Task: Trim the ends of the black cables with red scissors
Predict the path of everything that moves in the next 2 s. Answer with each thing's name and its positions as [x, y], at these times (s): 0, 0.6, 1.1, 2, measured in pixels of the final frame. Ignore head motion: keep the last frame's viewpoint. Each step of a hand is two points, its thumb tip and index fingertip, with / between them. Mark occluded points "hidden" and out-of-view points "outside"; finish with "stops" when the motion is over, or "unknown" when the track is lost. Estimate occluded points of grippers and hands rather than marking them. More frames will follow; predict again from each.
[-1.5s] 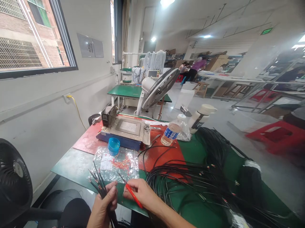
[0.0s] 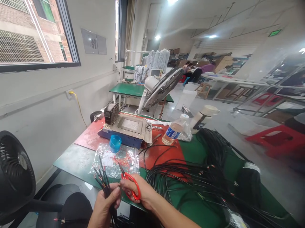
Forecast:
left hand: [120, 186]/[121, 186] [118, 185]/[121, 197] [119, 187]/[123, 192] [119, 188]/[122, 190]

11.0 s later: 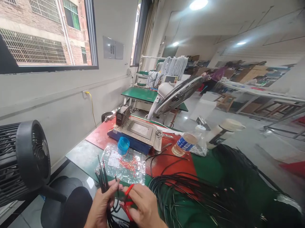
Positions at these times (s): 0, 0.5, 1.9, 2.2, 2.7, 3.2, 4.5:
red scissors: [127, 198] [135, 191] [136, 212] [136, 212] [135, 212] [135, 213] [130, 215]
bunch of black cables: [105, 189] [108, 190] [107, 191] [107, 191] [107, 192] [106, 191] [108, 195]
single black cable: [117, 196] [119, 200] [121, 202] [121, 203] [122, 202] [122, 203] [127, 192]
left hand: [118, 180]/[120, 180] [122, 186]/[123, 198] [123, 190]/[120, 190] [122, 190]/[118, 189] [122, 192]/[118, 191] [122, 191]/[118, 191] [123, 197]/[120, 196]
right hand: [125, 199]/[122, 189] [134, 188]/[135, 188] [129, 215]/[128, 226] [130, 209]/[127, 227] [130, 207]/[126, 226] [130, 203]/[125, 225] [128, 216]/[133, 217]

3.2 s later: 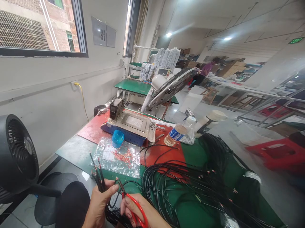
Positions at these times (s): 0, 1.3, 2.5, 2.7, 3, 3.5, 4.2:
red scissors: [131, 203] [127, 204] [132, 210] stops
single black cable: [118, 194] [123, 184] [121, 187] [122, 186] [124, 185] stops
right hand: [127, 194]/[122, 215] [124, 205]/[129, 206] [121, 209]/[127, 223] [119, 207]/[120, 225] [119, 206]/[119, 224] [117, 207]/[119, 221] [126, 199]/[119, 221]

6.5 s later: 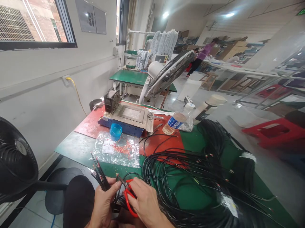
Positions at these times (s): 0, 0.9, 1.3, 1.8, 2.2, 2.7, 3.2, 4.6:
red scissors: [128, 193] [139, 189] [128, 196] [195, 164] [168, 171] [129, 177] [130, 182] [136, 165]
bunch of black cables: [104, 184] [107, 184] [107, 183] [106, 181] [108, 183] [108, 185] [99, 180] [109, 169]
single black cable: [125, 177] [124, 180] [127, 177] [158, 166] hidden hidden hidden hidden
left hand: [120, 181]/[115, 181] [121, 181]/[116, 183] [121, 181]/[118, 182] [107, 172]/[112, 174] [114, 177]/[115, 174] [120, 181]/[121, 182] [111, 171]/[113, 175] [120, 163]/[121, 163]
right hand: [128, 188]/[130, 193] [127, 185]/[131, 194] [117, 198]/[119, 198] [185, 157]/[185, 161] [158, 165]/[157, 165] [119, 180]/[121, 181] [121, 184]/[128, 182] [126, 162]/[131, 170]

